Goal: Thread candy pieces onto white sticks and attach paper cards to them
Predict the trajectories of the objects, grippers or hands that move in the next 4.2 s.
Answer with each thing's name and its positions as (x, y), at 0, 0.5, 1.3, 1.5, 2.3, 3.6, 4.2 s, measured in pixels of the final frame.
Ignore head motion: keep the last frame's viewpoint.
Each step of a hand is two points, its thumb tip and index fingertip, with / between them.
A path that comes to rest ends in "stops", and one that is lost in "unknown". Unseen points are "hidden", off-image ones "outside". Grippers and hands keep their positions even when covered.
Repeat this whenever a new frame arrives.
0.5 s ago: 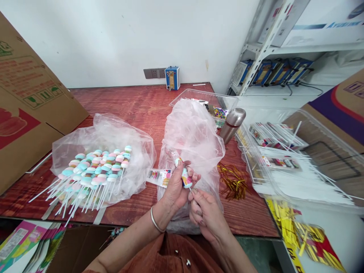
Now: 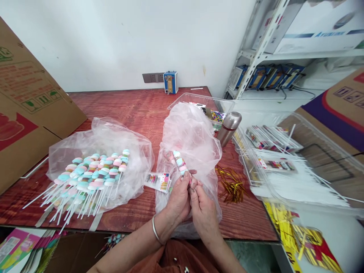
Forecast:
pastel candy skewer in clear printed wrapper: (181, 166) (187, 172) (189, 177) (189, 174) (197, 178) (205, 169) (201, 166)
gold twist tie: hidden hidden hidden (227, 172) (225, 168) (196, 178) (194, 178)
left hand: (187, 171)/(194, 174) (194, 184)/(203, 183) (199, 194)/(197, 198) (193, 184)/(193, 188) (180, 181)/(189, 179) (192, 182)/(195, 174) (195, 181)/(198, 176)
right hand: (192, 190)/(186, 188) (197, 189)/(194, 195) (205, 196)/(202, 209) (229, 175)/(226, 176) (233, 168)/(233, 173) (200, 181)/(201, 183) (200, 178)/(199, 185)

